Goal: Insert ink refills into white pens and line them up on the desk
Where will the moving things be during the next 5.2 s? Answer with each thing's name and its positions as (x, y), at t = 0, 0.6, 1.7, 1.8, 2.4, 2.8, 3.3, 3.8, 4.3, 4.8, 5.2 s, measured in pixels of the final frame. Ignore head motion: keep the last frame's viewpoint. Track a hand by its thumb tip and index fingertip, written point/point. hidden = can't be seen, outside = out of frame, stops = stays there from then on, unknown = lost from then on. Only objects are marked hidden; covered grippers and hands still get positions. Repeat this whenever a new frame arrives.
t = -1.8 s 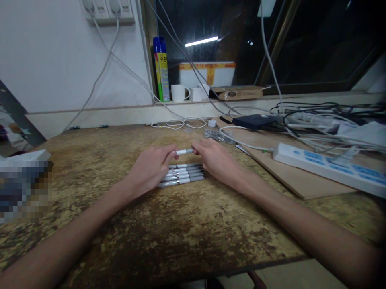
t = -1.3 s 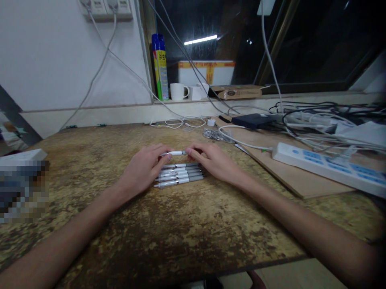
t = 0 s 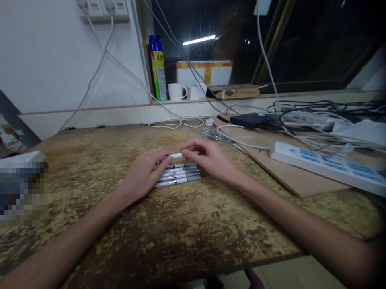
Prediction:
white pen: (176, 156) (171, 154) (163, 153) (163, 152) (163, 153) (161, 151) (153, 150) (155, 153) stops
gray pen grip section: (189, 154) (193, 151) (200, 143) (202, 142) (201, 146) (197, 150) (199, 147) (199, 147) (201, 143) (203, 140) (204, 139)
ink refill: hidden (182, 152) (178, 149) (178, 148) (179, 149) (178, 147) (180, 143) stops
left hand: (173, 159)/(176, 160) (169, 156)/(173, 161) (162, 155)/(173, 151) (162, 154)/(173, 150) (163, 155)/(174, 151) (161, 154)/(171, 148) (154, 153)/(159, 147) (157, 156)/(162, 152) stops
right hand: (184, 154)/(181, 153) (186, 154)/(184, 150) (195, 143)/(192, 143) (196, 141)/(195, 141) (191, 145)/(191, 153) (193, 141)/(192, 150) (196, 136)/(196, 146) (196, 137)/(198, 147) (194, 140)/(194, 145) (193, 141)/(193, 140) (194, 140)/(194, 140)

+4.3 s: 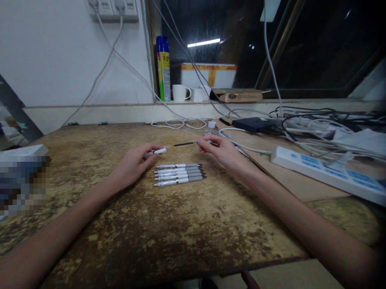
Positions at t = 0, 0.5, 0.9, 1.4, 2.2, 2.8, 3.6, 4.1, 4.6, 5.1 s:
gray pen grip section: (204, 144) (206, 141) (207, 141) (204, 147) (206, 147) (206, 146) (206, 147) (199, 148) stops
ink refill: (182, 144) (184, 147) (184, 145) (185, 143) (186, 141) (187, 141) (186, 145) (180, 152) stops
left hand: (161, 155)/(164, 151) (160, 154)/(164, 151) (160, 154)/(164, 151) (161, 154)/(164, 151) (162, 154)/(166, 152) (162, 154)/(165, 149) (162, 156)/(165, 150) (166, 159)/(172, 152) (166, 160)/(173, 153) (166, 158)/(171, 150)
right hand: (197, 141)/(197, 146) (197, 142)/(196, 141) (197, 141)/(197, 141) (200, 135)/(201, 146) (203, 134)/(203, 146) (203, 134)/(203, 146) (202, 135)/(202, 147) (189, 149)/(189, 154) (188, 150)/(190, 158) (196, 147)/(192, 149)

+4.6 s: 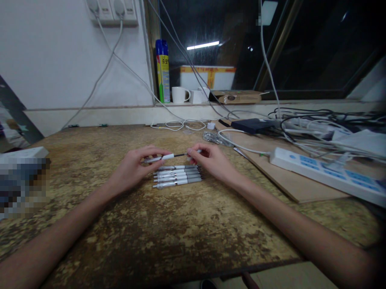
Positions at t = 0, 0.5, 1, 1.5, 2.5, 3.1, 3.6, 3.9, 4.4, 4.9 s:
white pen: (164, 157) (161, 155) (160, 154) (161, 155) (169, 159) (169, 158) (172, 161) stops
gray pen grip section: (197, 152) (197, 149) (197, 146) (195, 147) (189, 153) (189, 153) (186, 159) stops
left hand: (165, 162)/(172, 154) (165, 160)/(170, 152) (164, 158)/(168, 151) (164, 158)/(169, 151) (167, 163)/(174, 157) (169, 163)/(175, 157) (170, 166)/(176, 159) (170, 165)/(177, 158) (171, 166)/(178, 160) (172, 167)/(179, 161)
right hand: (187, 151)/(189, 159) (194, 148)/(191, 151) (195, 145)/(192, 144) (191, 148)/(190, 146) (184, 156)/(183, 154) (185, 157)/(183, 155) (183, 153)/(183, 157) stops

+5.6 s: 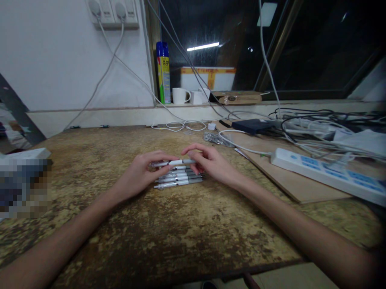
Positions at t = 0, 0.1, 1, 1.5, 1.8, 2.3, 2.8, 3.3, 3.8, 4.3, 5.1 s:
white pen: (174, 162) (174, 162) (175, 161) (175, 161) (171, 156) (161, 155) (192, 144) (207, 138) stops
gray pen grip section: (188, 161) (188, 161) (187, 159) (188, 160) (187, 159) (158, 175) (188, 157) (197, 154) stops
left hand: (173, 167)/(180, 161) (173, 167)/(180, 161) (173, 166)/(179, 161) (172, 166)/(179, 161) (170, 158)/(166, 152) (168, 150)/(172, 150) (158, 146)/(167, 149) (157, 146)/(164, 151) stops
right hand: (188, 154)/(182, 156) (188, 155)/(182, 156) (189, 157)/(183, 157) (187, 152)/(181, 158) (187, 151)/(179, 158) (168, 137)/(163, 142) (199, 113)/(196, 121) (219, 110)/(214, 119) (220, 106)/(216, 117) (219, 107)/(214, 117) (219, 106)/(212, 115)

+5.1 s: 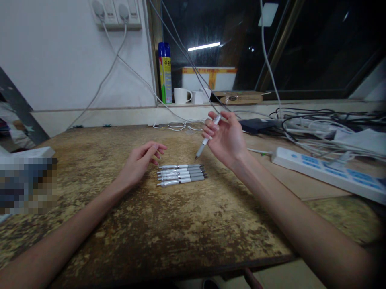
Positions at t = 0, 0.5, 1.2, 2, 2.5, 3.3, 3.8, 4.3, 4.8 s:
white pen: (209, 136) (208, 136) (209, 136) (182, 142) (179, 153) (178, 164) stops
gray pen grip section: (200, 151) (199, 150) (199, 149) (193, 152) (190, 154) (191, 162) stops
left hand: (161, 146)/(167, 151) (161, 146)/(168, 151) (161, 145)/(167, 151) (166, 150)/(167, 139) (169, 154)/(170, 151) (164, 163)/(164, 165) (163, 162)/(164, 162) (167, 187)/(171, 162) (155, 154)/(158, 152)
right hand: (221, 105)/(215, 114) (221, 105)/(215, 114) (222, 106)/(216, 114) (179, 140)/(176, 140) (182, 146)/(184, 154) (193, 162)/(191, 164) (192, 155)/(193, 160) (192, 154)/(193, 160) (197, 150)/(192, 152)

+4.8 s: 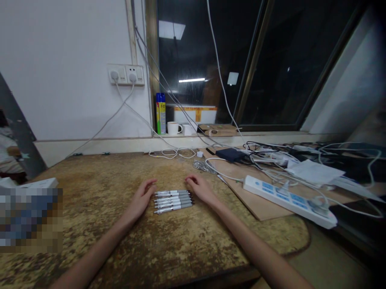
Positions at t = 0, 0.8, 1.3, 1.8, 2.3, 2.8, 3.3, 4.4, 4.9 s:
white pen: (172, 192) (173, 188) (172, 178) stops
gray pen grip section: (183, 192) (181, 188) (179, 178) (180, 179) stops
bunch of white pens: (173, 200) (173, 196) (172, 185) (173, 186) stops
white pen: (174, 208) (173, 203) (173, 191) (173, 192) (177, 198) stops
right hand: (189, 180)/(185, 181) (184, 184)/(180, 180) (183, 174)/(179, 172) (183, 176)/(179, 172) (200, 171)/(195, 171) (202, 176)/(197, 176) (201, 177)/(196, 178) (196, 183)/(194, 185) (193, 198)/(193, 195)

